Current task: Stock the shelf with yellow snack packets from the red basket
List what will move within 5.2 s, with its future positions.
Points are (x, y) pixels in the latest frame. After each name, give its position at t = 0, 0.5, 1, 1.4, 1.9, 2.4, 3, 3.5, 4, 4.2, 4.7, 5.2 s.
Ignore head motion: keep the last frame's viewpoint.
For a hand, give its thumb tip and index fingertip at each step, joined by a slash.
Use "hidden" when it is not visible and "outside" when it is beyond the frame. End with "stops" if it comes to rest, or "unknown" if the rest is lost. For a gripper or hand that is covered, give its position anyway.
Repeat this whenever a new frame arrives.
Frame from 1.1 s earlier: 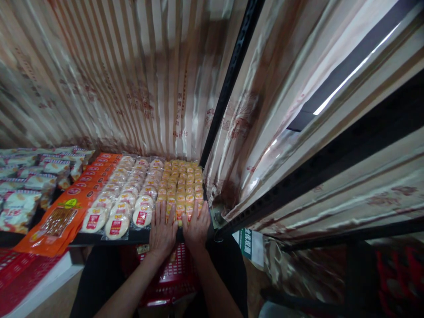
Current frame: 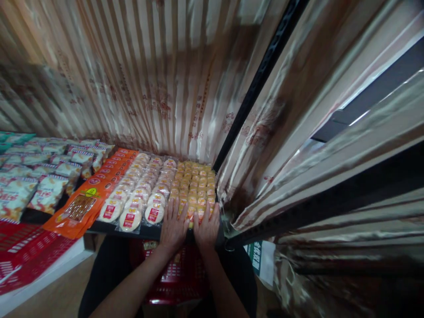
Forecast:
left hand: (187, 219)/(186, 204) (187, 219)/(187, 203) (186, 219)/(185, 203) (158, 202)/(157, 188) (140, 186)/(137, 176) (140, 184)/(138, 175) (142, 175)/(141, 166) (144, 166)/(143, 159) (145, 166)/(145, 161) (145, 166)/(145, 161) (145, 169)/(145, 165) (143, 181)/(143, 173)
right hand: (197, 213)/(208, 203) (198, 211)/(210, 201) (199, 212)/(211, 201) (165, 212)/(171, 196) (143, 191)/(145, 182) (144, 186)/(148, 179) (148, 176)/(151, 170) (149, 168)/(152, 163) (150, 167)/(153, 163) (150, 167)/(153, 163) (149, 171)/(151, 166) (148, 182)/(150, 174)

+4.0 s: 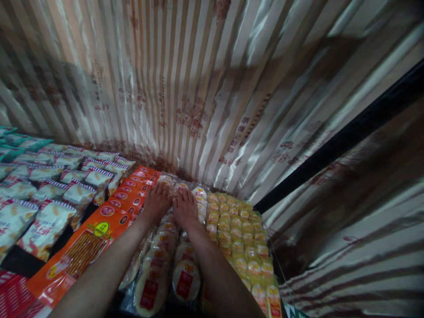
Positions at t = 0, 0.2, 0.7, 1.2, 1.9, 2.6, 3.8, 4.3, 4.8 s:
left hand: (169, 196)/(168, 187) (170, 196)/(168, 187) (171, 203)/(170, 194) (171, 225)/(169, 209) (163, 250)/(161, 230) (148, 285)/(144, 258) (145, 293)/(136, 269) (148, 293)/(140, 268) outside/(160, 306)
right hand: (175, 198)/(178, 191) (175, 198)/(177, 191) (176, 205)/(177, 197) (177, 226)/(178, 211) (170, 248)/(174, 228) (161, 287)/(170, 260) (161, 289)/(171, 261) (159, 293)/(171, 262) outside/(170, 298)

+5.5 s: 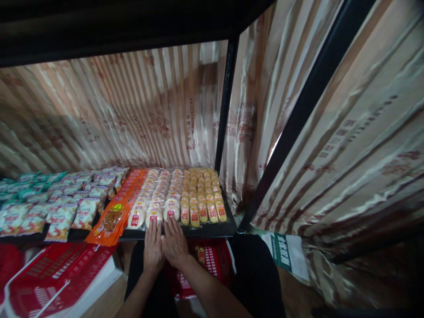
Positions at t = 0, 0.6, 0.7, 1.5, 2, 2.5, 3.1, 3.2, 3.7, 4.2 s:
left hand: (161, 237)/(160, 222) (161, 236)/(160, 222) (162, 236)/(159, 222) (165, 237)/(161, 222) (181, 240)/(181, 225) (186, 237)/(186, 222) (193, 236)/(196, 221) (195, 236)/(198, 220) (199, 234)/(199, 218) (199, 234)/(200, 218)
right hand: (162, 236)/(164, 222) (163, 236)/(166, 221) (163, 236)/(166, 221) (169, 236)/(168, 221) (189, 234)/(189, 218) (191, 234)/(192, 217) (204, 227)/(205, 212) (208, 225)/(209, 210) (211, 224)/(212, 210) (210, 225)/(213, 211)

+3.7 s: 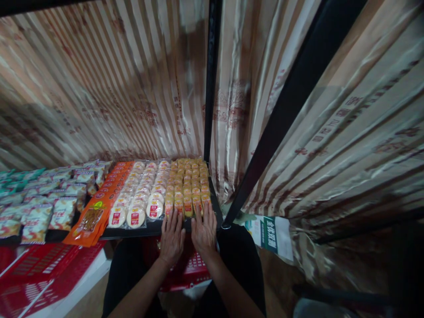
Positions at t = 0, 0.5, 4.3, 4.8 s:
left hand: (182, 229)/(182, 213) (182, 229)/(183, 214) (176, 262)/(179, 256) unknown

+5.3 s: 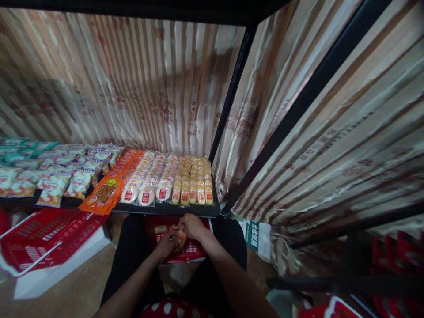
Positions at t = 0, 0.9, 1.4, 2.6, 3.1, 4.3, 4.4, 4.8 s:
yellow snack packet: (181, 237) (189, 219) (190, 210) (193, 205) (193, 203) stops
left hand: (184, 241)/(178, 240) (190, 222)/(188, 222) (192, 213)/(190, 214) (189, 211)/(189, 204) (189, 210)/(191, 204) (192, 212)/(194, 203) stops
right hand: (183, 227)/(179, 230) (195, 214)/(190, 210) (195, 217)/(193, 209) (199, 209)/(196, 203) stops

